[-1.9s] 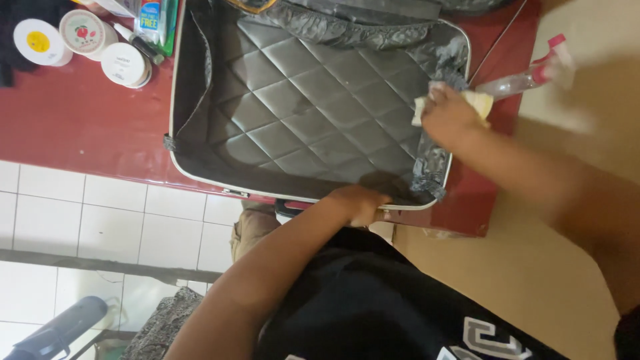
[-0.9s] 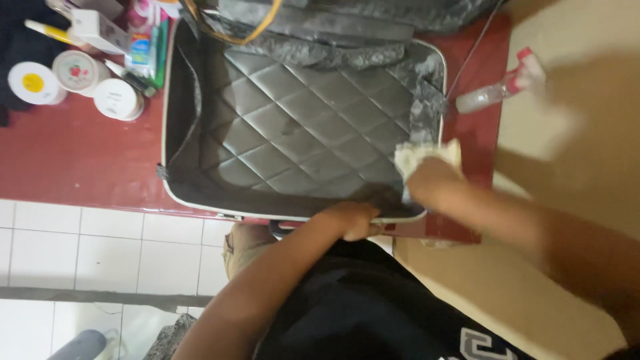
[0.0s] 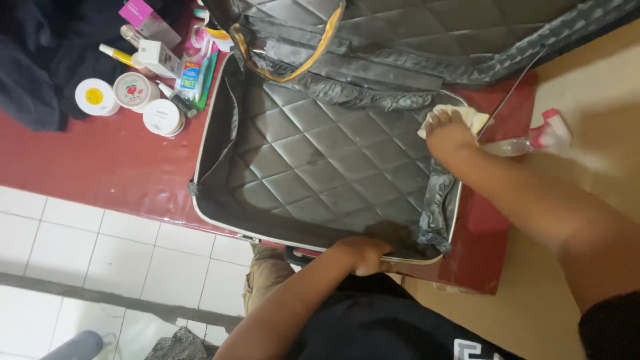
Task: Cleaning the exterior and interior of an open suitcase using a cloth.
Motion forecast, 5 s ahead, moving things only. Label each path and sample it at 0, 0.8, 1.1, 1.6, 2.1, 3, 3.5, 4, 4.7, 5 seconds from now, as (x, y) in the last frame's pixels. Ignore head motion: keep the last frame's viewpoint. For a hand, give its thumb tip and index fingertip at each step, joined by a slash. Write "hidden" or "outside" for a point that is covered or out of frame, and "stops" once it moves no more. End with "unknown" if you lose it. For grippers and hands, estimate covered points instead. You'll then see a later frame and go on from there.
pale yellow cleaning cloth: (455, 119) (382, 212) (434, 32) outside outside outside outside outside outside outside
left hand: (391, 269)/(388, 253) (361, 196)/(365, 186) outside outside outside outside outside outside outside outside
right hand: (427, 141)/(425, 128) (387, 159)/(385, 146) (459, 32)/outside outside outside outside outside outside outside outside

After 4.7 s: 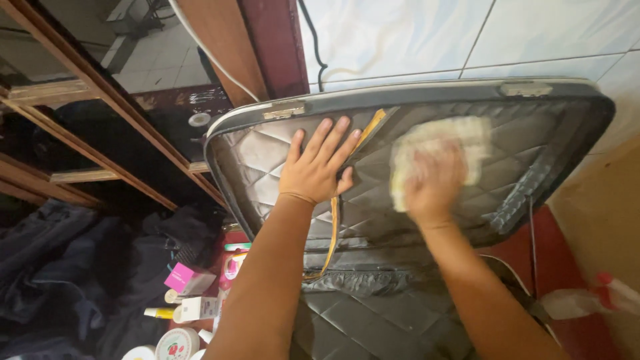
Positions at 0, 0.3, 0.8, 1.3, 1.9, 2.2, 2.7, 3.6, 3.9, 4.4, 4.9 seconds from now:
pale yellow cleaning cloth: (438, 155) (418, 147) (523, 146) (440, 147) (396, 136) (447, 83) (447, 93) (255, 167) (261, 164) (284, 204) (295, 228)
left hand: (348, 165)/(358, 130) (341, 167)/(351, 131) (351, 164)/(358, 130) (348, 169)/(356, 134) (342, 166)/(350, 133) (341, 162)/(346, 122) (356, 181)/(355, 118) (244, 164)/(215, 168) (258, 159)/(232, 140) (304, 202)/(273, 186) (312, 226)/(287, 219)
right hand: (413, 171)/(422, 148) (393, 170)/(393, 145) (464, 146)/(493, 122) (405, 159)/(421, 136) (373, 170)/(371, 136) (405, 114)/(416, 73) (437, 96)/(458, 63) (358, 148)/(344, 127) (358, 151)/(342, 129) (359, 157)/(344, 132) (363, 155)/(347, 133)

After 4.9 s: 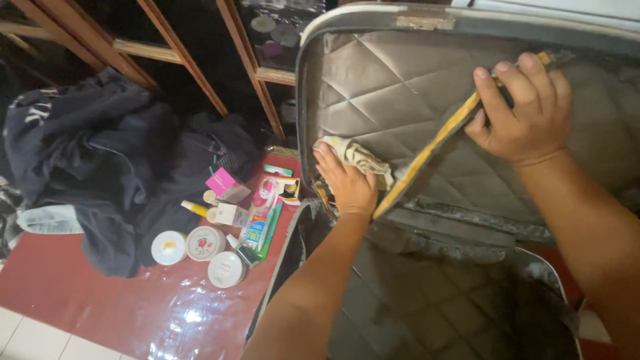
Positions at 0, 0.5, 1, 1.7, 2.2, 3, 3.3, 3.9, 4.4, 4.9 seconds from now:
pale yellow cleaning cloth: (355, 162) (358, 107) (375, 95) (434, 74) (421, 125) (348, 157) (364, 77) (361, 108) (373, 136) (521, 141)
yellow and gray suitcase strap: (428, 153) (429, 150) (446, 158) (454, 156) stops
left hand: (372, 165)/(350, 149) (366, 120)/(357, 91) (383, 105)/(372, 69) (456, 101)/(481, 48) (426, 145)/(453, 117) (360, 172)/(344, 144) (374, 94)/(363, 51) (382, 120)/(359, 93) (381, 153)/(372, 123) (487, 153)/(517, 126)
right hand: (480, 107)/(478, 74) (493, 108)/(484, 80) (498, 109)/(522, 91) (519, 99)/(560, 62) (520, 104)/(557, 69) (510, 111)/(555, 69) (512, 110)/(556, 66) (511, 108)/(558, 68) (502, 115)/(542, 78) (490, 170)/(527, 141)

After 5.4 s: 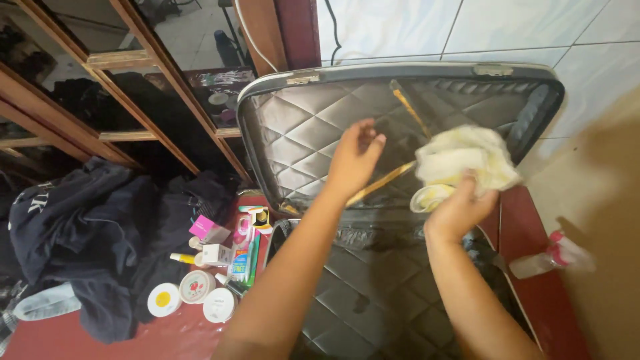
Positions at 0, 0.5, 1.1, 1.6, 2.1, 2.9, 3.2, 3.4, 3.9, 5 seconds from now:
pale yellow cleaning cloth: (462, 165) (409, 133) (337, 136) (349, 169) (341, 204) (327, 206) (354, 177) (317, 247) (314, 261) (324, 225)
yellow and gray suitcase strap: (408, 166) (364, 155) (339, 187) (343, 203) (343, 168) (342, 179) (329, 206) (333, 202) (327, 213) (331, 242)
left hand: (383, 139)/(376, 124) (373, 150)/(375, 144) (345, 196)/(352, 200) (341, 213)/(335, 215) (331, 219)/(328, 223) (320, 233)/(313, 226) (310, 244)/(309, 245) (310, 248)/(307, 249) (304, 256)/(301, 241) (289, 224)/(290, 221)
right hand: (460, 166)/(478, 153) (413, 133)/(413, 124) (353, 161)/(344, 150) (359, 188)/(344, 182) (365, 205)/(342, 196) (335, 226)/(317, 211) (360, 199)/(354, 178) (325, 254)/(315, 236) (318, 246)/(313, 233) (318, 244)/(327, 231)

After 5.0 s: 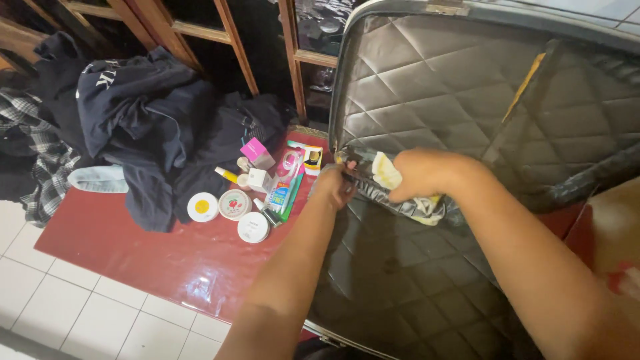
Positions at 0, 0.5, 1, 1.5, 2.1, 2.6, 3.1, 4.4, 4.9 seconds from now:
pale yellow cleaning cloth: (402, 183) (416, 167) (454, 143) outside (516, 117) (503, 112) (510, 117) (627, 129) outside
yellow and gray suitcase strap: (385, 196) (393, 178) (407, 167) (463, 151) (469, 139) (441, 148) (437, 171) (422, 135) (422, 135)
left hand: (347, 166)/(349, 162) (355, 155)/(368, 151) (349, 155)/(363, 148) (419, 139)/(409, 130) (528, 85)/(528, 66) (479, 102)/(500, 69) (485, 134)/(503, 115) (465, 88)/(486, 45) (476, 93)/(492, 49)
right hand: (392, 202)/(401, 189) (422, 188)/(428, 174) (466, 164)/(446, 142) (639, 101)/outside (494, 137)/(520, 108) (492, 129)/(524, 95) (501, 138)/(532, 104) (574, 130)/outside (589, 154)/(634, 145)

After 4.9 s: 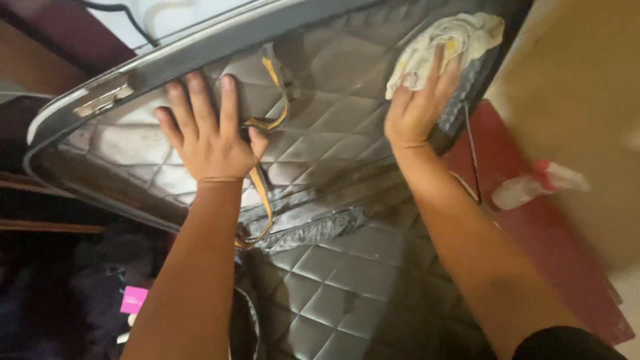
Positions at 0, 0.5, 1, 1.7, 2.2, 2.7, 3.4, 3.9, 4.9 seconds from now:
pale yellow cleaning cloth: (443, 50) (417, 62) (419, 81) (394, 148) (330, 182) (341, 200) (339, 170) (404, 46) (297, 105)
right hand: (393, 90)/(417, 57) (381, 98)/(407, 64) (390, 103)/(424, 71) (375, 152)/(400, 147) (337, 187)/(354, 164) (346, 218)/(339, 198) (339, 159)/(339, 140) (390, 58)/(407, 15) (270, 136)/(270, 124)

